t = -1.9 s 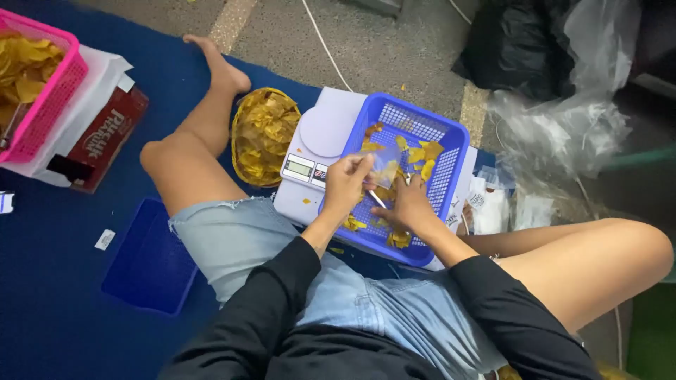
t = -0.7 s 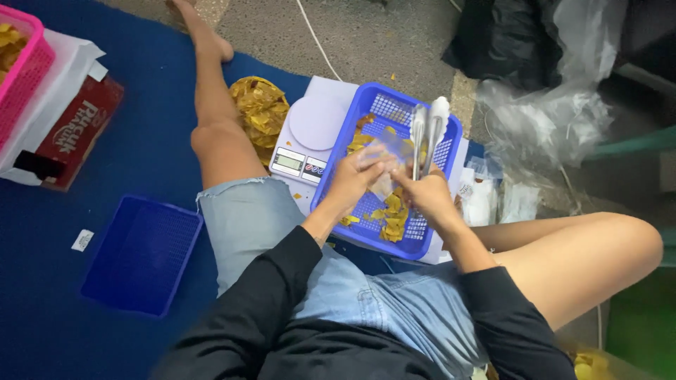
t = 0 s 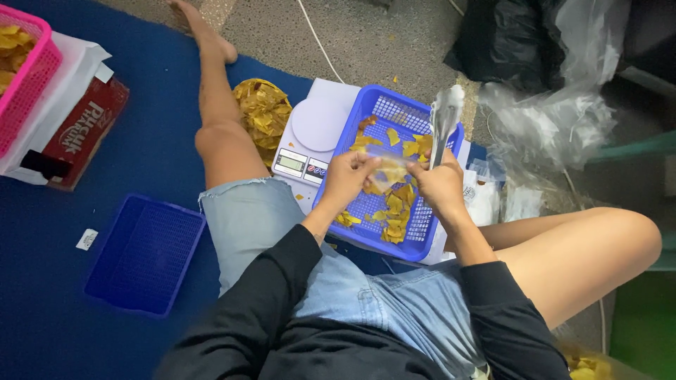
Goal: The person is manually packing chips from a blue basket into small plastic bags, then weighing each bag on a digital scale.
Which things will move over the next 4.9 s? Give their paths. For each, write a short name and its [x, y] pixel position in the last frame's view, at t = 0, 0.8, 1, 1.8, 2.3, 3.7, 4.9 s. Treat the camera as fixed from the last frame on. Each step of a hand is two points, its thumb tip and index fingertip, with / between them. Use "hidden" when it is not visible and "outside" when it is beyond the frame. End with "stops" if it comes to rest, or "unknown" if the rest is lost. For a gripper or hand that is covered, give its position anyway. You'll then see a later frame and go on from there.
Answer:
metal tongs: [441, 132] [447, 141] [436, 138] [435, 136] [432, 178] [421, 182] [445, 154]
small clear plastic bag: [388, 170] [393, 149] [390, 151] [382, 169] [376, 161] [371, 136] [381, 145]
left hand: [379, 160]/[385, 157] [374, 152]/[369, 154] [392, 165]/[391, 164] [392, 174]/[386, 161] [369, 162]/[368, 146] [365, 150]/[372, 139] [382, 169]/[385, 167]
right hand: [405, 151]/[412, 162] [413, 154]/[422, 152] [409, 159]/[415, 158] [401, 167]/[416, 159] [435, 162]/[414, 184] [431, 168]/[408, 193] [426, 156]/[426, 163]

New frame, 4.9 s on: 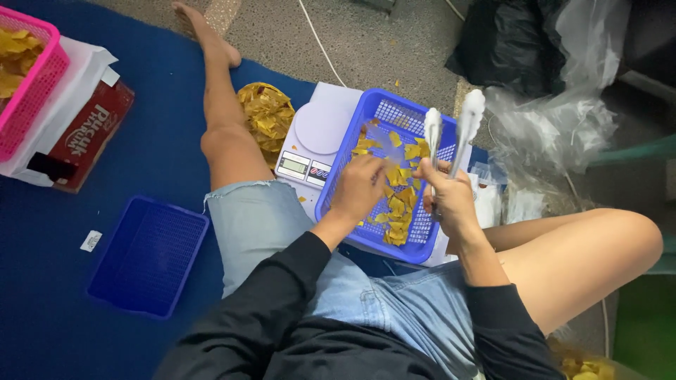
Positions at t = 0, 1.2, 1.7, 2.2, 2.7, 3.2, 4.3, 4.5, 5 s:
metal tongs: [446, 156] [452, 158] [415, 184] [422, 177] [413, 180] [419, 174] [478, 145] [465, 140] [428, 176]
small clear plastic bag: [382, 148] [364, 123] [364, 122] [374, 130] [358, 126] [366, 132] [423, 148] [415, 151] [362, 120]
left hand: [383, 171]/[387, 169] [369, 158]/[370, 145] [367, 163]/[373, 143] [378, 170]/[380, 149] [365, 163]/[366, 134] [371, 169]/[372, 138] [399, 182]/[375, 148] [396, 189]/[401, 171] [361, 153]/[363, 138]
right hand: [427, 158]/[427, 165] [448, 157]/[433, 167] [418, 177]/[405, 198] [426, 166]/[407, 187] [418, 173]/[402, 196] [423, 166]/[404, 187] [438, 163]/[459, 157] [429, 165]/[448, 155] [423, 176]/[415, 191]

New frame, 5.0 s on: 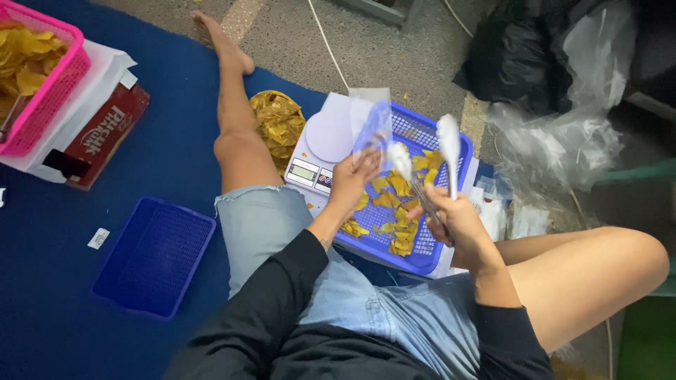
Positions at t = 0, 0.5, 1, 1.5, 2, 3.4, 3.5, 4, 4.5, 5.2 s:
metal tongs: [436, 184] [424, 192] [427, 187] [426, 174] [435, 171] [381, 204] [379, 203] [376, 198] [386, 182] [400, 168]
small clear plastic bag: [371, 127] [383, 129] [379, 136] [395, 149] [401, 151] [350, 176] [350, 174] [352, 160] [361, 145] [392, 133]
left hand: [370, 160]/[371, 145] [373, 175]/[378, 146] [377, 179]/[385, 157] [391, 193]/[403, 172] [396, 198]/[392, 156] [307, 132]/[325, 129] [325, 136]/[337, 127] [344, 144]/[356, 127] [377, 159]/[390, 153] [394, 187]/[391, 158]
right hand: [431, 183]/[422, 198] [426, 185]/[413, 210] [433, 178]/[409, 199] [425, 178]/[412, 195] [424, 179]/[417, 194] [388, 203]/[390, 228] [386, 203]/[387, 229] [386, 200]/[377, 218] [394, 188]/[399, 174] [406, 183]/[415, 173]

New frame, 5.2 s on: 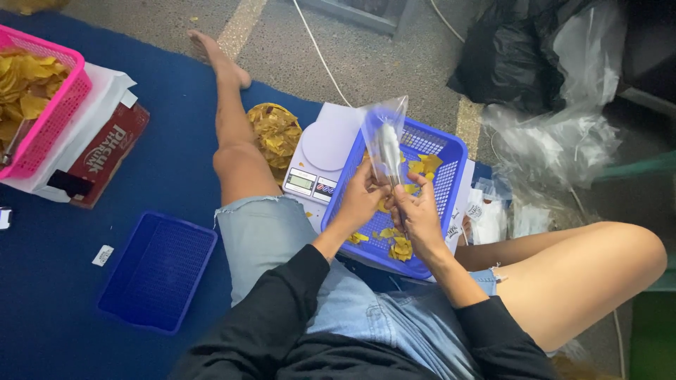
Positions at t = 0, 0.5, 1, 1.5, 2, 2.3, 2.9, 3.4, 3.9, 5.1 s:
metal tongs: [394, 171] [404, 166] [400, 170] [367, 192] [369, 192] [368, 193] [370, 193] [374, 196] [373, 208] [398, 189]
small clear plastic bag: [384, 137] [389, 150] [382, 159] [352, 177] [348, 177] [349, 176] [350, 175] [346, 162] [331, 165] [323, 169]
left hand: [389, 190]/[385, 161] [394, 198]/[388, 154] [366, 172]/[362, 138] [329, 147]/[335, 131] [339, 147]/[325, 132] [341, 144]/[326, 132] [343, 145]/[329, 127] [345, 154]/[343, 129] [315, 138]/[311, 128] [302, 143]/[315, 154]
right hand: [400, 186]/[410, 176] [408, 179]/[416, 171] [402, 184]/[407, 176] [373, 204]/[380, 184] [375, 205]/[381, 182] [373, 203]/[385, 180] [374, 203]/[380, 181] [383, 192]/[376, 181] [384, 202]/[372, 197] [399, 194]/[420, 223]

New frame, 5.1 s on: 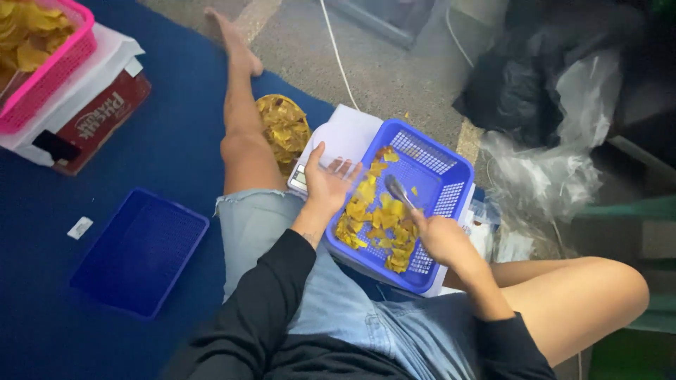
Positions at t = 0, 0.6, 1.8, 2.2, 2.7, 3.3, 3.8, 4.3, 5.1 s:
metal tongs: [408, 204] [427, 193] [429, 219] [420, 215] [411, 216] [401, 225] [412, 219] [403, 188] [425, 201]
small clear plastic bag: [336, 172] [331, 172] [329, 175] [330, 174] [331, 174] [334, 174] [332, 174] [334, 173] [371, 185]
bunch of yellow chips: hidden hidden [363, 208] [365, 209] [373, 194] [376, 194] [386, 182] [396, 163] [414, 179]
left hand: [321, 143]/[329, 155] [316, 145]/[321, 156] [317, 148]/[323, 158] [318, 148]/[324, 155] [318, 147]/[321, 155] [321, 146]/[323, 156] [319, 148]/[321, 159] [321, 148]/[323, 158] [346, 140]/[362, 160]
right hand: [409, 209]/[423, 240] [432, 204]/[442, 238] [436, 203]/[453, 239] [430, 195]/[437, 226] [422, 197]/[422, 228] [416, 213]/[391, 239] [429, 208]/[402, 232] [412, 182]/[388, 195] [431, 206]/[423, 219]

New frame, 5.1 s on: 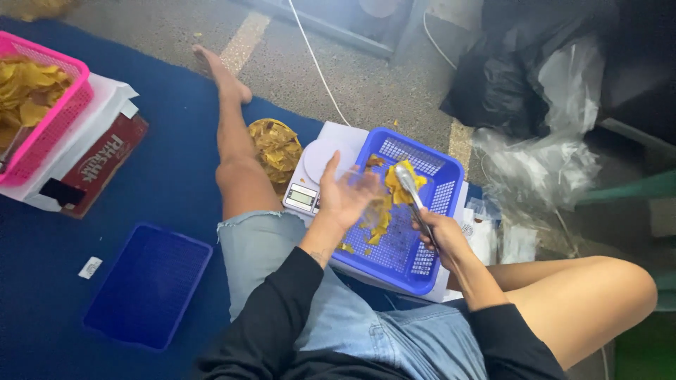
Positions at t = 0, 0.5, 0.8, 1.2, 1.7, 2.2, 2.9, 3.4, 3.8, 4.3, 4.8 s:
metal tongs: [417, 203] [460, 205] [448, 198] [438, 210] [440, 219] [438, 233] [441, 211] [423, 224] [394, 213] [421, 198] [401, 244]
small clear plastic bag: [361, 192] [391, 198] [392, 197] [391, 194] [386, 195] [380, 190] [387, 193] [355, 166] [339, 174] stops
bunch of yellow chips: [404, 182] [449, 177] [427, 181] [395, 192] [384, 182] [375, 178] [379, 187] [346, 161] [333, 172] stops
left hand: [333, 151]/[351, 168] [370, 168]/[379, 188] [368, 163]/[378, 186] [375, 169]/[383, 189] [379, 159]/[388, 166] [356, 161]/[370, 162] [364, 168]/[374, 176] [331, 139]/[342, 150] [317, 153]/[328, 159] [321, 153]/[333, 157] [323, 158]/[334, 157]
right hand: [423, 206]/[417, 220] [472, 219]/[461, 229] [462, 218]/[453, 217] [450, 230]/[445, 227] [445, 235]/[449, 238] [447, 262]/[465, 230] [460, 231]/[466, 207] [415, 241]/[424, 250] [397, 224]/[388, 243] [424, 206]/[413, 222] [416, 240]/[398, 259]

